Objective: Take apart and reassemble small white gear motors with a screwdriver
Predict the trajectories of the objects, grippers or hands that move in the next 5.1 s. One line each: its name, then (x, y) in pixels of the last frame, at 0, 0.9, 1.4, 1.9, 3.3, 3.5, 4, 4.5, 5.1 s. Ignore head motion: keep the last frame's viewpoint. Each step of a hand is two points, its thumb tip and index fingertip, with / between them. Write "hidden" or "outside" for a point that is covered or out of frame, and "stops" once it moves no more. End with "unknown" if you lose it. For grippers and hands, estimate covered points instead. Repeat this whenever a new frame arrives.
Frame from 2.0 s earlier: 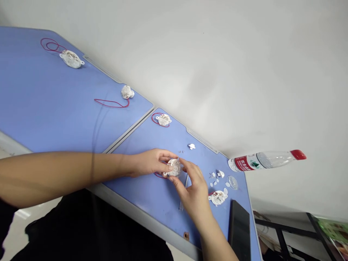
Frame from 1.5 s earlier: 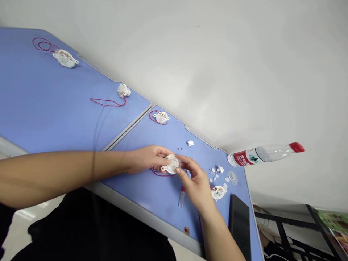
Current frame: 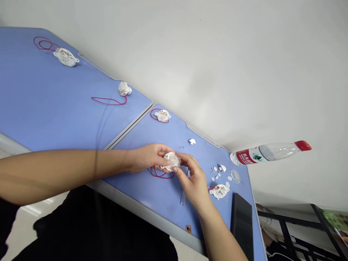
left hand: (176, 167)/(178, 157) (176, 170)/(179, 159) (175, 171)/(181, 161) (173, 172)/(179, 163) (171, 177)/(184, 160) (172, 178)/(184, 159) (171, 177)/(182, 155) (170, 166)/(178, 159) (172, 165)/(177, 159)
right hand: (175, 166)/(174, 156) (172, 167)/(174, 156) (170, 167)/(174, 157) (167, 171)/(174, 154) (175, 171)/(176, 156) stops

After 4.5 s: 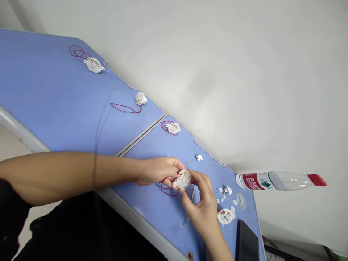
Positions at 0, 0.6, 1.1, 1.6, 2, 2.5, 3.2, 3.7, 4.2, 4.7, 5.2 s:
left hand: (180, 181)/(188, 175) (182, 181)/(187, 175) (181, 176)/(187, 176) (184, 176)/(187, 176) (182, 176)/(187, 176) (181, 176)/(186, 178) (183, 180)/(187, 177) (186, 188)/(185, 176) (187, 182)/(184, 171) (190, 184)/(183, 176) (190, 184)/(183, 175)
right hand: (185, 188)/(188, 172) (184, 189)/(187, 172) (183, 188)/(186, 172) (177, 186)/(188, 175) (176, 187)/(186, 177) (174, 188)/(185, 177) (179, 186)/(186, 175) (174, 186)/(186, 172) (193, 180)/(190, 171) (188, 178)/(184, 174) (187, 179)/(184, 173)

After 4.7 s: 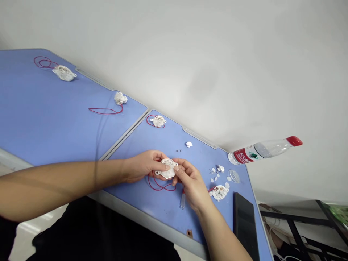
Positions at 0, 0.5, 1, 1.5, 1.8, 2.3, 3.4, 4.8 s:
white gear motor with clear cover and red wires: (167, 168) (167, 167) (174, 168) (174, 164) (170, 170) (156, 180) (157, 178) (160, 173)
small screwdriver with clear and red handle: (184, 194) (184, 194) (184, 194) (184, 194) (184, 194) (184, 194) (184, 194) (196, 156)
left hand: (176, 170)/(170, 165) (176, 170)/(171, 164) (175, 163)/(165, 168) (155, 168)/(154, 169) (169, 171)/(169, 175) (165, 174)/(162, 178) (165, 177)/(160, 178) (168, 175)/(163, 171)
right hand: (174, 165)/(172, 162) (173, 166)/(172, 162) (180, 169)/(177, 160) (181, 165)/(177, 159) (175, 171)/(173, 161) (160, 180)/(161, 171) (194, 191)/(182, 185) (196, 154)/(200, 155)

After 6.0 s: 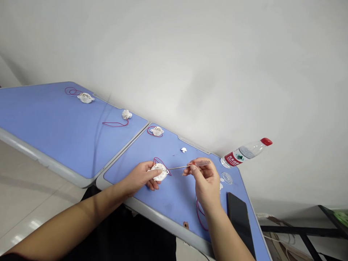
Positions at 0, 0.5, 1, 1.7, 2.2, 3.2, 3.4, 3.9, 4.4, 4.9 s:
right hand: (192, 165)/(194, 164) (190, 166)/(193, 166) (188, 168)/(190, 168) (188, 168)/(189, 167) (187, 170)/(188, 169) (189, 168)/(191, 166) (188, 168)/(191, 165) (187, 169)/(189, 166) (190, 167)/(192, 166) (190, 168)/(193, 168)

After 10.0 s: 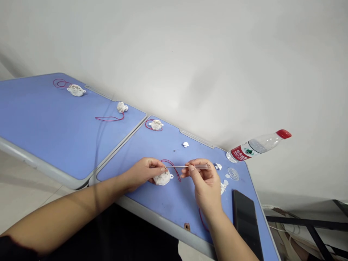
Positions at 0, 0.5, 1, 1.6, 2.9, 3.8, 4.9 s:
small screwdriver with clear and red handle: (188, 167) (187, 168) (186, 175) (187, 175) (187, 175) (188, 174) hidden
left hand: (171, 170)/(168, 173) (169, 165)/(167, 171) (167, 163)/(164, 167) (166, 161)/(166, 168) (165, 173)/(163, 166) (168, 178)/(165, 170) unknown
right hand: (190, 164)/(191, 165) (189, 168)/(191, 169) (187, 177)/(188, 176) (187, 177)/(188, 175) (189, 176)/(189, 175) (188, 170)/(189, 171) unknown

